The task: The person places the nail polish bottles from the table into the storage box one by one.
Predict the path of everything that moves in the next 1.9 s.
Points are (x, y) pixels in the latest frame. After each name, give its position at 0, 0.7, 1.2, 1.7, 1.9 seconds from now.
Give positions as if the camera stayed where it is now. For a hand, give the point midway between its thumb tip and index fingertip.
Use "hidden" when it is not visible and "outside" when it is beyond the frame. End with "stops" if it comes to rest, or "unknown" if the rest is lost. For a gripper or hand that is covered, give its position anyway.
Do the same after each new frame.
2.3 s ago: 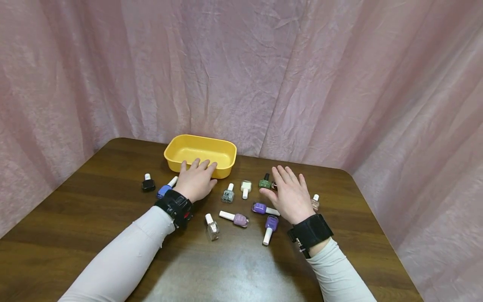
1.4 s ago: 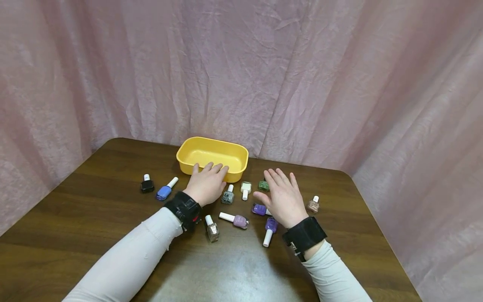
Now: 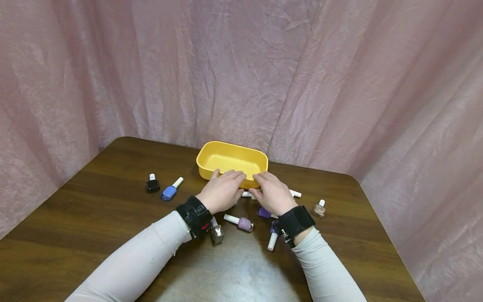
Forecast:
yellow plastic storage box: (232, 164) (242, 166) stops
left hand: (242, 184) (226, 178) (224, 181) stops
right hand: (249, 182) (260, 185) stops

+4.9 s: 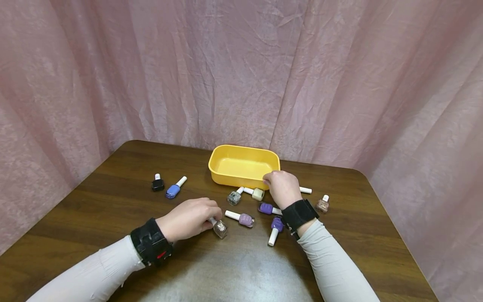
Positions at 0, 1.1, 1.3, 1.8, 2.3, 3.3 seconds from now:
clear glitter nail polish bottle: (219, 228) (221, 225) (222, 222) (226, 206) (227, 189) (230, 165)
left hand: (213, 223) (213, 223) (214, 219) (219, 205) (220, 189) (223, 165)

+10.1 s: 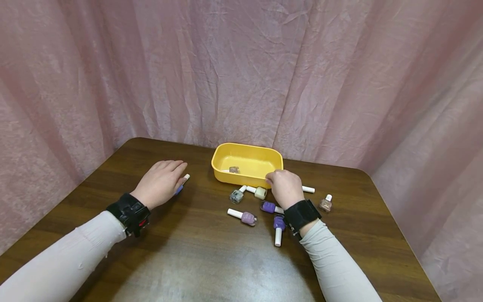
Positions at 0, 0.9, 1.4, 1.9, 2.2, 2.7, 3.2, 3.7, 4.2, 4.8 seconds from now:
blue nail polish bottle: (181, 185) (180, 184) (180, 184) (181, 184) (181, 185) (181, 184) (182, 184) (183, 181) (189, 176) (198, 171)
left hand: (185, 171) (181, 181) (181, 183) (179, 187) (179, 188) (178, 189) (176, 189) (177, 184) (183, 179) (192, 173)

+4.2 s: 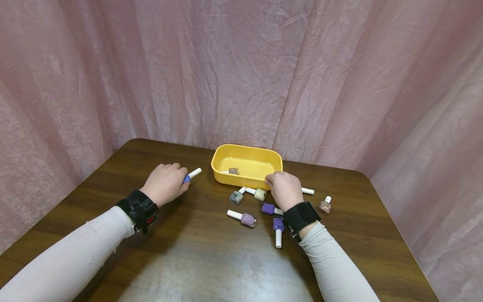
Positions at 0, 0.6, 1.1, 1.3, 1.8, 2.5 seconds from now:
blue nail polish bottle: (189, 177) (198, 172) (205, 169) (209, 168) (216, 163) (223, 160)
left hand: (183, 180) (192, 174) (199, 171) (203, 170) (211, 164) (217, 163)

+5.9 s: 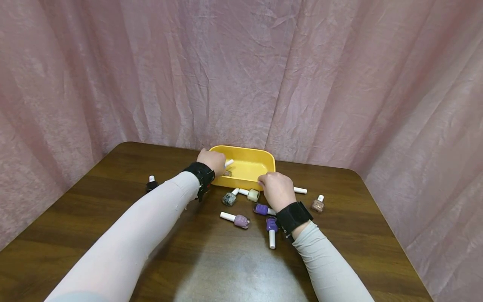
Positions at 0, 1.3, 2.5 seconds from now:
left hand: (222, 171) (222, 168) (214, 161)

